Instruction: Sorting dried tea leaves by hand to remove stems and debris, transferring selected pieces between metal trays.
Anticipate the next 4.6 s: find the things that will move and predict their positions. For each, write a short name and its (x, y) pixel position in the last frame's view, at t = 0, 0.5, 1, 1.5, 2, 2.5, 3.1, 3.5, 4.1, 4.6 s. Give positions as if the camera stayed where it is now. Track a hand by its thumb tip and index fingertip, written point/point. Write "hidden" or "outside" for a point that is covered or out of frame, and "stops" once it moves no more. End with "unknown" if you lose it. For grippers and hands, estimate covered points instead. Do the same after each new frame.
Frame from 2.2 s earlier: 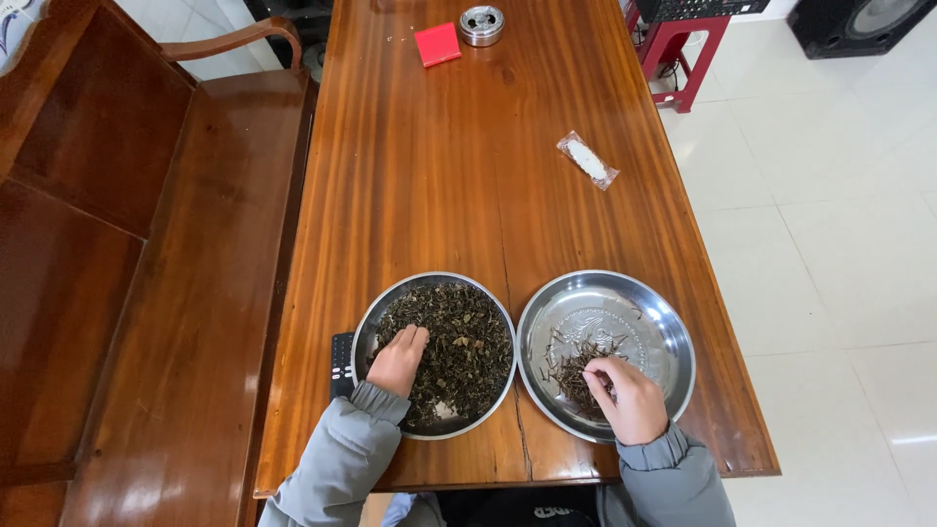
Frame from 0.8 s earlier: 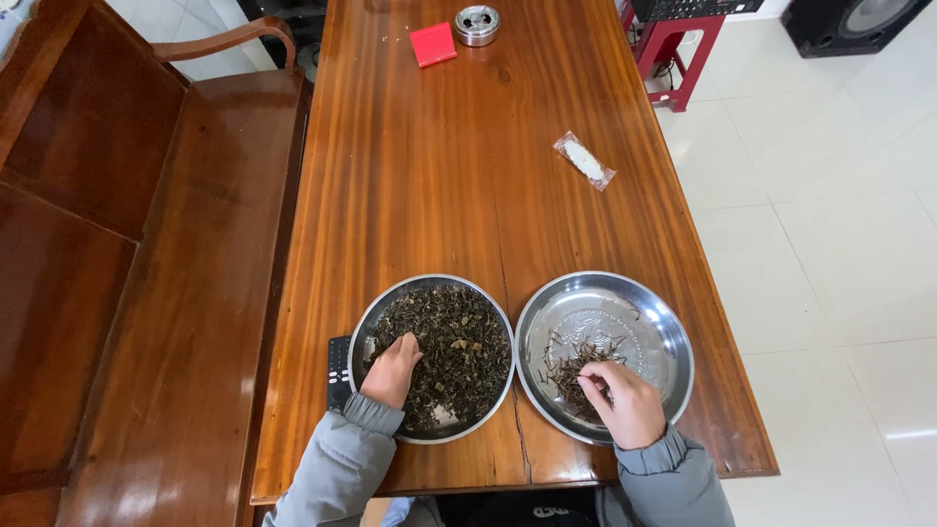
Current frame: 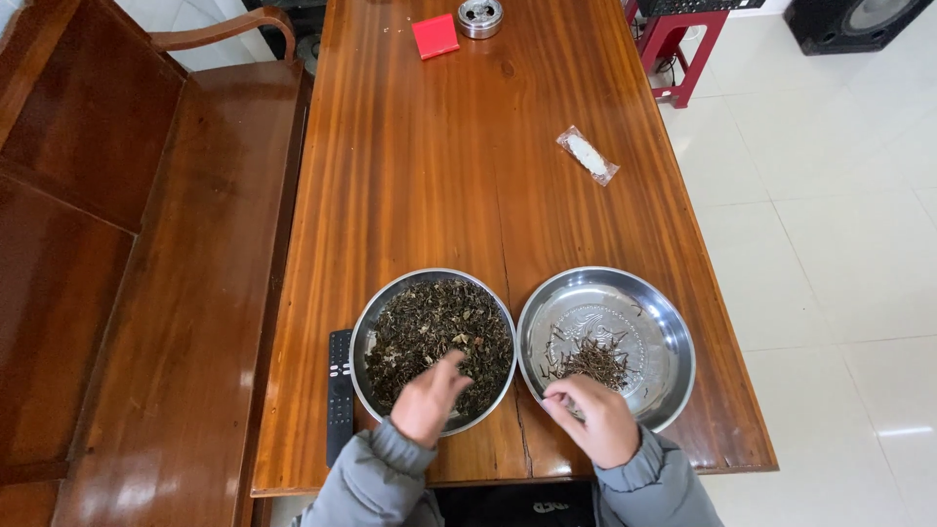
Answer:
dried tea stem: (463, 373) (522, 406) (525, 409) hidden hidden hidden hidden hidden hidden hidden
dried tea stem: hidden hidden hidden hidden hidden hidden hidden hidden (515, 406) (539, 399)
left hand: (471, 379)/(462, 354) (513, 410)/(524, 394) (518, 416)/(525, 402) (488, 437)/(490, 437) (404, 394)/(395, 378) (410, 379)/(405, 379) (411, 375)/(407, 381) (416, 375)/(416, 379) (511, 408)/(507, 415) (517, 420)/(498, 425)
right hand: (547, 402)/(551, 396) (522, 411)/(530, 404) (519, 416)/(522, 409) (598, 371)/(599, 368) (583, 374)/(590, 371) (571, 380)/(578, 370) (569, 382)/(574, 375) (566, 383)/(570, 377) (520, 403)/(527, 404) (539, 400)/(543, 400)

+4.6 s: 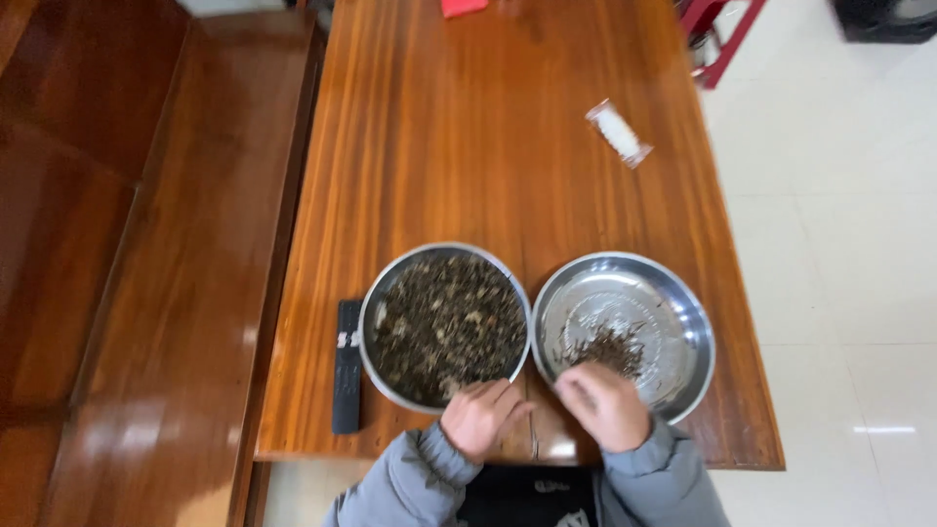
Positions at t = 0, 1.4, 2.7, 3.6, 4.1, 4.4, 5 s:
dried tea stem: hidden hidden (521, 386) (595, 357) hidden hidden hidden
left hand: (535, 405)/(514, 408) (454, 358)/(444, 351) (518, 386)/(510, 385) (462, 343)/(465, 343) (465, 341)/(462, 344) (458, 344)/(462, 344) (499, 363)/(502, 359)
right hand: (558, 386)/(562, 386) (588, 365)/(595, 368) (535, 384)/(536, 385) (595, 361)/(604, 357) (591, 361)/(599, 357) (585, 364)/(592, 361) (540, 380)/(547, 372)

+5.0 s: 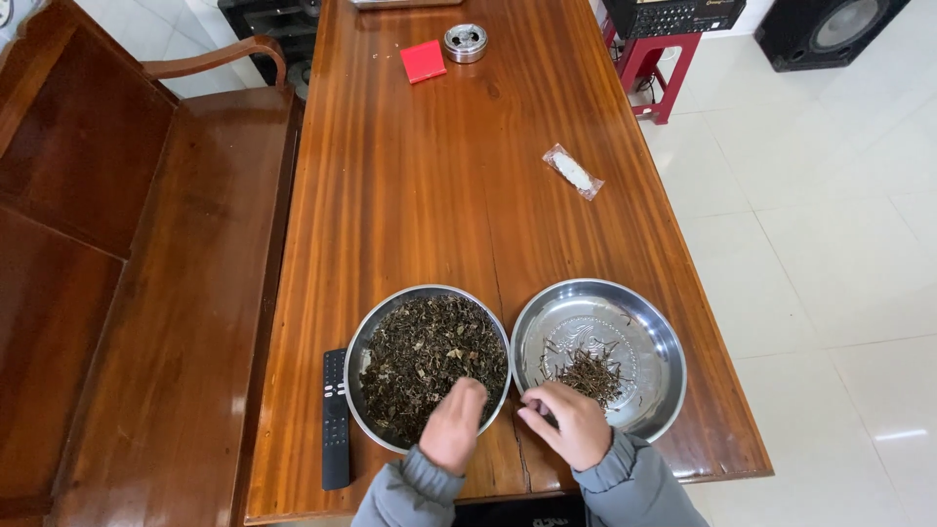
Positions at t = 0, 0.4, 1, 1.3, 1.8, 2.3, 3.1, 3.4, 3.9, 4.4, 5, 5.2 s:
dried tea stem: hidden (514, 409) (518, 415) (523, 421) (526, 422) (558, 393) hidden hidden hidden hidden hidden hidden
left hand: (483, 399)/(484, 395) (499, 417)/(510, 413) (514, 420)/(515, 412) (512, 427)/(517, 418) (523, 431)/(528, 423) (490, 406)/(483, 380) (447, 380)/(444, 384) (423, 390)/(437, 377) (421, 341)/(411, 340) (415, 342)/(431, 321) (414, 343)/(424, 332) (421, 349)/(422, 332)
right hand: (522, 411)/(527, 402) (513, 417)/(517, 411) (519, 418)/(513, 419) (524, 422)/(512, 421) (526, 425)/(527, 426) (559, 401)/(564, 394) (567, 396)/(571, 385) (567, 400)/(571, 389) stops

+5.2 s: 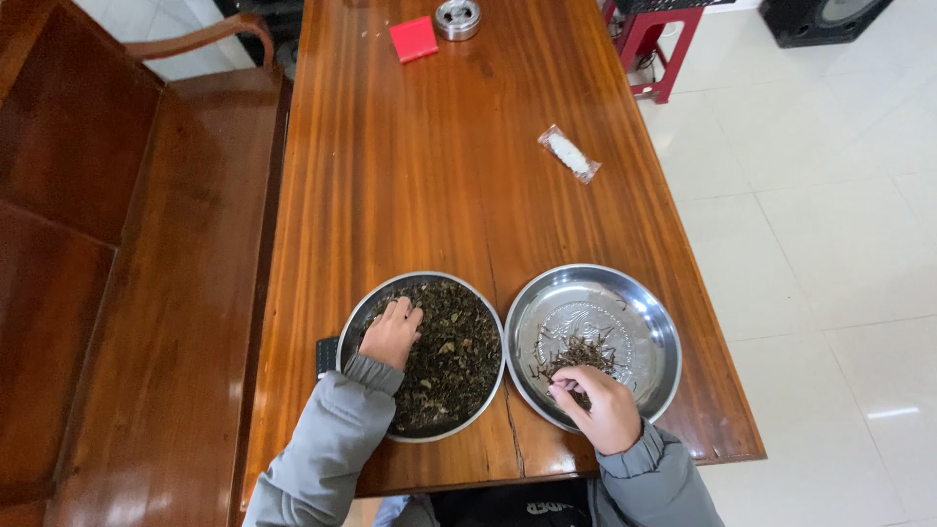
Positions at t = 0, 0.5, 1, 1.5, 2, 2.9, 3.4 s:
left hand: (414, 336)/(415, 319) (418, 332)/(411, 326) (413, 317)/(403, 320) (417, 339)/(409, 328) (417, 340)/(411, 332) (412, 338)/(416, 325) (420, 337)/(411, 339)

